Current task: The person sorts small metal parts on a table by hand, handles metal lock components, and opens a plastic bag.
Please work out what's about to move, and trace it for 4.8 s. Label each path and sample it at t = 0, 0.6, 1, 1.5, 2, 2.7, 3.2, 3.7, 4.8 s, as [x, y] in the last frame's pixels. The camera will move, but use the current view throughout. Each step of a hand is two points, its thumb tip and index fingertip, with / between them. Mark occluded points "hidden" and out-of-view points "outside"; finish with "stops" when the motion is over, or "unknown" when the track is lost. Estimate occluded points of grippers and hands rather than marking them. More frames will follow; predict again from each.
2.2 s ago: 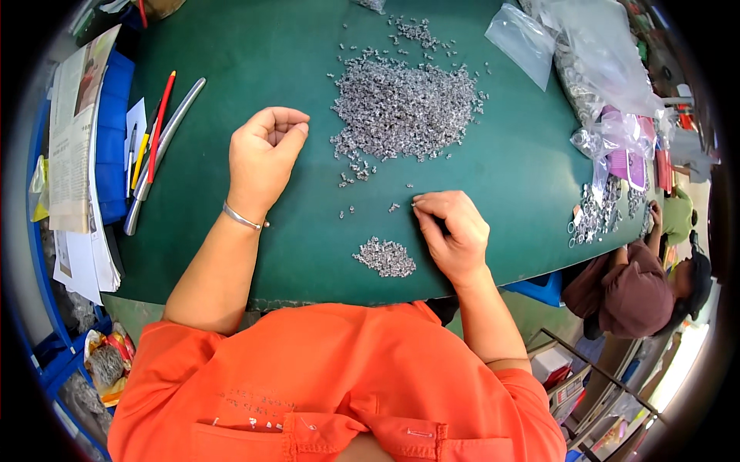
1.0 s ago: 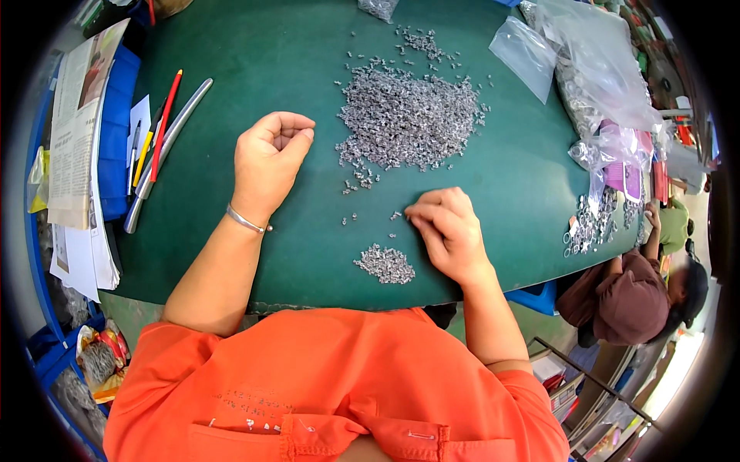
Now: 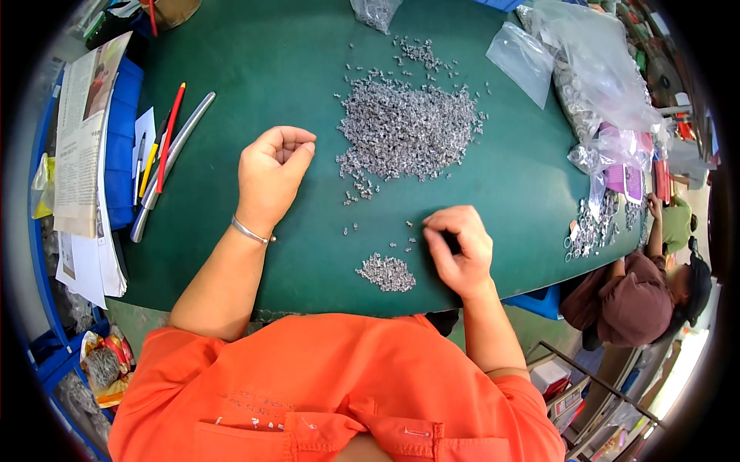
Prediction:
small grey metal part: [424, 226] [413, 228] [417, 222] [417, 225] [419, 234] [361, 233] [371, 266] hidden hidden
right hand: [424, 230]/[432, 226] [415, 232]/[424, 227] [421, 228]/[425, 221] [421, 230]/[439, 210] [424, 235]/[446, 211] [373, 233]/[362, 224] [383, 259]/[374, 255] [416, 207]/[395, 197] [438, 206]/[438, 199]

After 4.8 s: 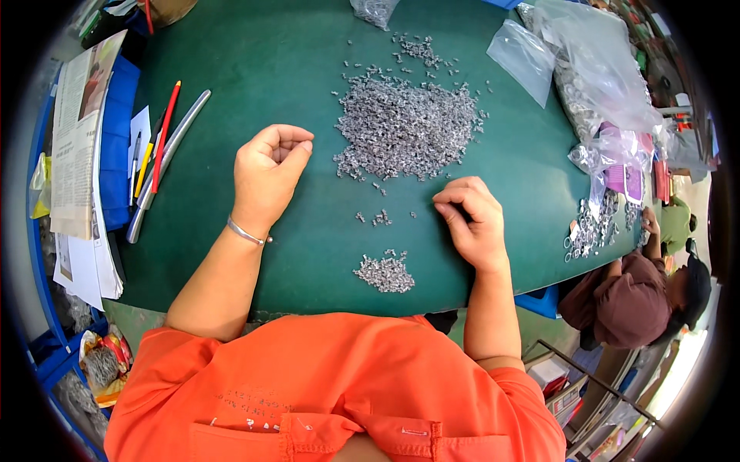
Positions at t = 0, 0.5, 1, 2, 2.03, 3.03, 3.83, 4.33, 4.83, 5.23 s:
left hand: [308, 143]/[309, 134] [310, 141]/[311, 135] [309, 141]/[310, 135] [310, 142]/[311, 136] [309, 142]/[311, 135] [310, 141]/[312, 134] [310, 142]/[311, 135] [349, 189]/[351, 181] [347, 210]/[355, 203] [350, 219]/[355, 211]
right hand: [438, 206]/[437, 199] [401, 229]/[398, 222] [401, 214]/[400, 205] [401, 222]/[400, 218] [401, 223]/[400, 218] [394, 227]/[391, 220] [395, 228]/[391, 216] [391, 235]/[386, 224] [378, 234]/[380, 226] [394, 221]/[391, 216]

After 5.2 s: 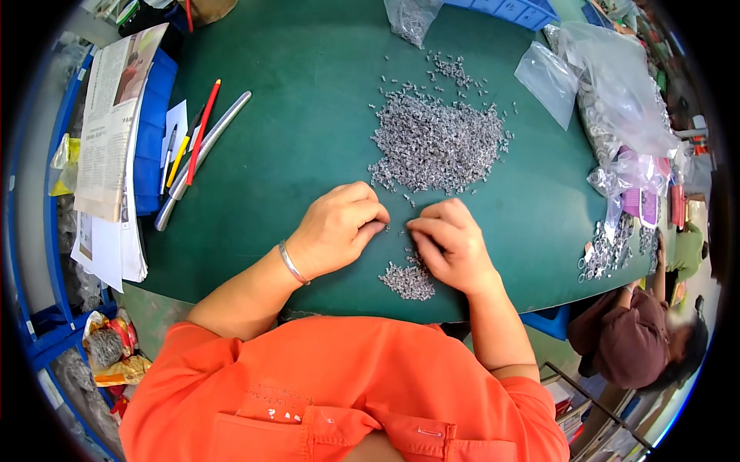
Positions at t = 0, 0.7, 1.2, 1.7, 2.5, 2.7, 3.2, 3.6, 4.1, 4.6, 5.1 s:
left hand: [378, 226]/[384, 219] [381, 218]/[387, 200] [364, 204]/[384, 177] [391, 234]/[392, 224] [386, 226]/[388, 222] [386, 227]/[388, 222] [386, 233]/[388, 232] [384, 247]/[387, 248] [379, 239]/[380, 232] [368, 211]/[373, 199] [364, 207]/[373, 204]
right hand: [420, 232]/[418, 227] [434, 239]/[411, 221] [438, 210]/[426, 193] [416, 234]/[411, 224] [419, 238]/[417, 229] [421, 244]/[418, 234] [422, 237]/[421, 230] [431, 232]/[430, 225] [443, 227]/[439, 222] [425, 258]/[414, 252] [432, 216]/[424, 205]

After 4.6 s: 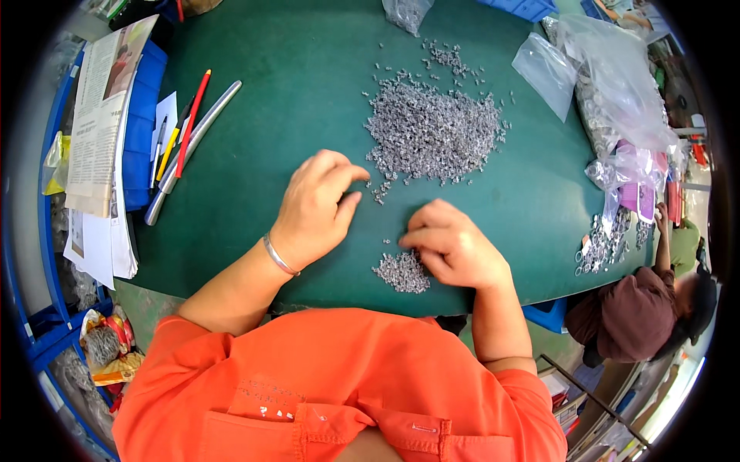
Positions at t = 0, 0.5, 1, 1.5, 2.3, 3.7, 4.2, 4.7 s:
left hand: [360, 202]/[366, 190] [356, 198]/[365, 195] [374, 221]/[380, 215] [380, 228]/[376, 223] [376, 220]/[376, 217] [369, 221]/[372, 218] [378, 221]/[381, 216] [371, 212]/[375, 208]
right hand: [419, 250]/[408, 243] [426, 206]/[418, 195] [411, 221]/[407, 212] [406, 221]/[405, 212] [423, 212]/[424, 206] [417, 209]/[416, 202] [410, 212]/[407, 205] [419, 213]/[416, 205]

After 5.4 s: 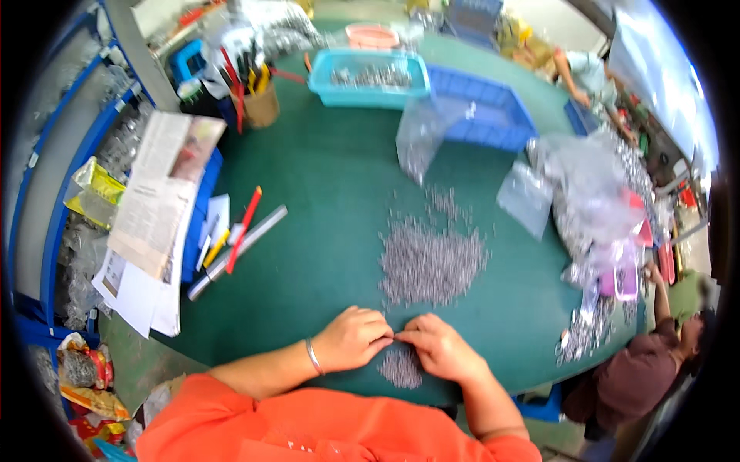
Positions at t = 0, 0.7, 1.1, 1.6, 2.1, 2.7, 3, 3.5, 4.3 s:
left hand: [386, 341]/[384, 337] [378, 321]/[388, 303] [378, 323]/[389, 317] [385, 332]/[390, 324] [379, 333]/[387, 321] [381, 335]/[383, 329] [378, 334]/[382, 329] [378, 334]/[381, 330] [383, 341]/[388, 337]
right hand: [416, 344]/[398, 335] [416, 321]/[398, 305] [418, 321]/[408, 314] [415, 328]/[412, 321] [402, 331]/[401, 321] [425, 324]/[425, 320] [411, 332]/[409, 325] [402, 336]/[402, 333] [412, 339]/[410, 334]

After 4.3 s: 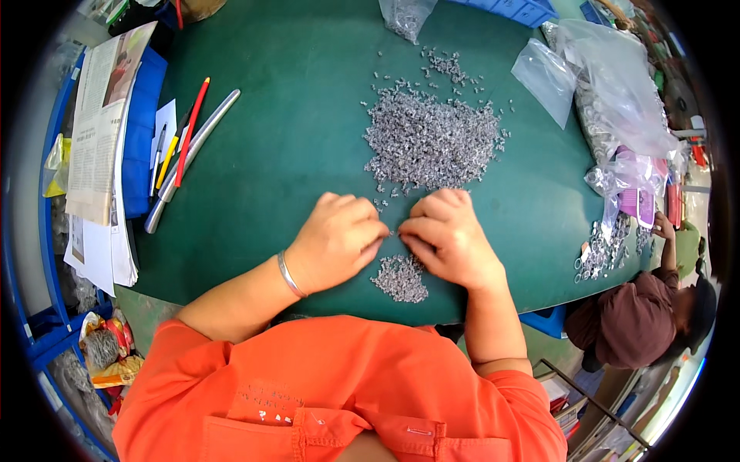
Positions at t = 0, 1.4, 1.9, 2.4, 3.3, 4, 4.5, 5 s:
left hand: [376, 243]/[382, 237] [369, 221]/[375, 210] [366, 214]/[369, 209] [364, 211]/[370, 204] [367, 220]/[373, 212] [357, 211]/[372, 199] [373, 230]/[375, 223] [381, 227]/[381, 221]
right hand: [412, 239]/[409, 232] [446, 198]/[442, 192] [410, 222]/[405, 215] [419, 205]/[415, 196] [394, 218]/[392, 212] [422, 226]/[410, 213] [398, 219]/[397, 210] [400, 226]/[397, 216]

